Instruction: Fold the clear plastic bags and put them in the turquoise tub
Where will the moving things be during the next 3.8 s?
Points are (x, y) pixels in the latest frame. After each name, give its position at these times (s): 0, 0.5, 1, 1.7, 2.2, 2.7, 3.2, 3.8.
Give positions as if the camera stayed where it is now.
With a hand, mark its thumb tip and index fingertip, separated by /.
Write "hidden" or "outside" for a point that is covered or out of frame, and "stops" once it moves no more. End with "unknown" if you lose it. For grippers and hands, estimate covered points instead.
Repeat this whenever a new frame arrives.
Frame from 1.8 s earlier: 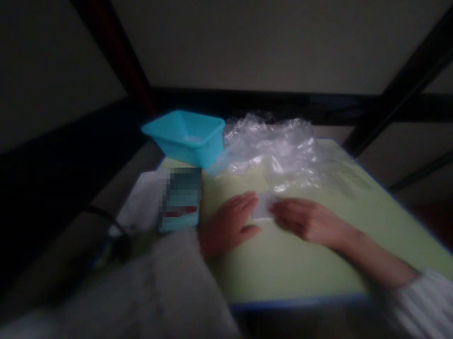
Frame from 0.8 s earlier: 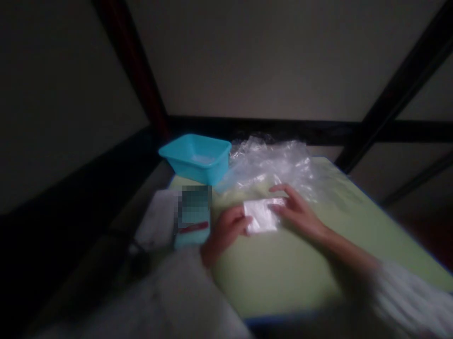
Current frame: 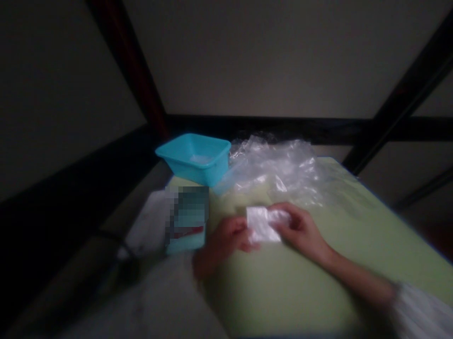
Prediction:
left hand: (259, 230)/(259, 231) (259, 231)/(258, 228) (254, 225)/(261, 218) (252, 234)/(258, 224) (254, 233)/(258, 217) (258, 233)/(255, 208) (234, 217)/(240, 194) (209, 182)/(208, 162)
right hand: (270, 225)/(269, 214) (271, 222)/(271, 212) (271, 225)/(268, 216) (268, 229)/(262, 222) (270, 232)/(261, 215) (272, 230)/(264, 208) (276, 226)/(271, 204) (274, 225)/(266, 206)

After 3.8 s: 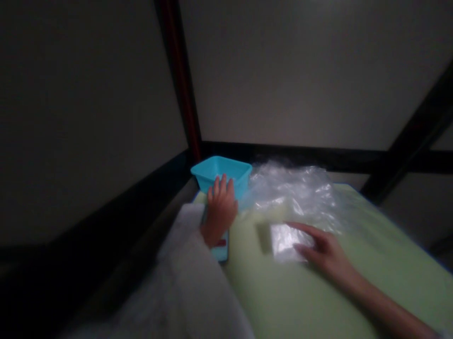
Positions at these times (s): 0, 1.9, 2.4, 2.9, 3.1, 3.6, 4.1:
small folded clear plastic bag: (290, 242) (305, 214) (295, 225) (292, 233) (291, 236) (230, 175) (230, 175)
turquoise plastic tub: (222, 175) hidden hidden hidden (318, 238) (310, 225) (236, 169)
right hand: (294, 245)/(286, 226) (318, 207)/(298, 188) (311, 217)/(294, 200) unknown

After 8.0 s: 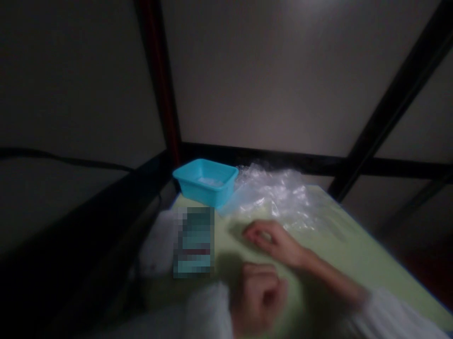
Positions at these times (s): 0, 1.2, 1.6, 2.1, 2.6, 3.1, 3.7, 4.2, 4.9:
loose clear plastic bag: (273, 207) (281, 205) (272, 232) (270, 247) (274, 250) (279, 249) (285, 244) (284, 259) (291, 262)
left hand: (283, 266)/(276, 292) (264, 243)/(263, 240) (257, 233)/(253, 228) (251, 227)/(258, 225) (257, 226)/(262, 225) unknown
right hand: (251, 240)/(244, 244) (278, 223)/(275, 205) (276, 273)/(258, 262) (287, 229)/(285, 223) (285, 228)/(287, 229) (291, 216)/(290, 216) (289, 216)/(290, 216) (285, 223)/(286, 220) (288, 215)/(288, 217)

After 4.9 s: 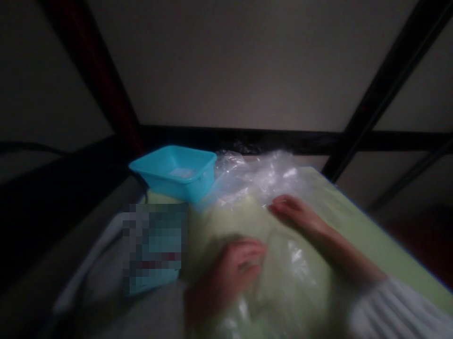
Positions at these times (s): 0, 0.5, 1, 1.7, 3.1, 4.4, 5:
left hand: (264, 270)/(273, 259) (261, 295)/(263, 244) (265, 307)/(264, 246) (264, 280)/(267, 256) (271, 318)/(278, 262) (262, 302)/(261, 246) (269, 294)/(264, 239)
right hand: (275, 205)/(275, 206) (276, 223)/(275, 210) (292, 252)/(272, 224) (286, 227)/(276, 209) (283, 218)/(281, 223) (275, 247)/(265, 215) unknown

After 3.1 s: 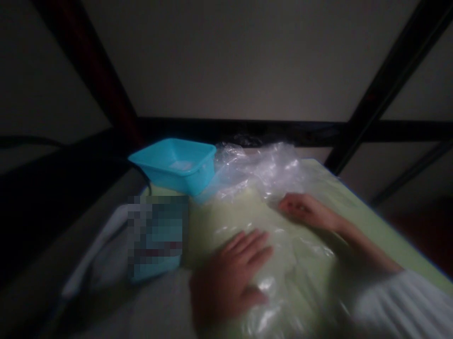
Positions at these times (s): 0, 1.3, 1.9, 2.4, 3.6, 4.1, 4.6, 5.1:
loose clear plastic bag: (275, 266) (274, 264) (273, 261) (270, 261) (274, 268) (275, 275) (273, 274) (271, 273)
left hand: (270, 304)/(277, 252) (262, 289)/(261, 237) (268, 282)/(264, 230) (272, 271)/(270, 233) (269, 290)/(273, 245) (278, 288)/(282, 246) (276, 297)/(275, 246) (286, 306)/(281, 248)
right hand: (283, 210)/(281, 214) (275, 238)/(265, 207) unknown

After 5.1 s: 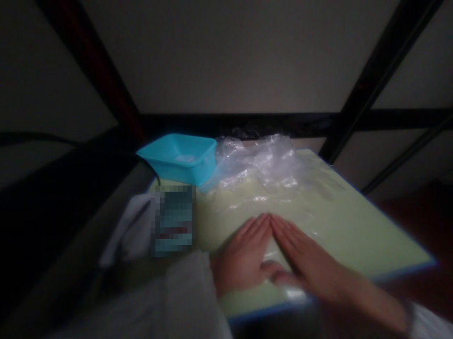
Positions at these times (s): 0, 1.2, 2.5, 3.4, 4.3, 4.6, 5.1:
loose clear plastic bag: (269, 245) (271, 246) (269, 245) (268, 244) (270, 235) (272, 232) (274, 232)
left hand: (282, 269)/(277, 225) (260, 264)/(274, 238) (275, 292)/(282, 260) (276, 307)/(287, 254) (255, 246)/(260, 221) (252, 248)/(259, 217) (252, 244)/(260, 218)
right hand: (275, 280)/(274, 224) (303, 309)/(275, 290) (293, 306)/(276, 251) (292, 265)/(284, 221) (273, 223)/(265, 201) (277, 190)/(276, 187) (277, 190)/(275, 186)

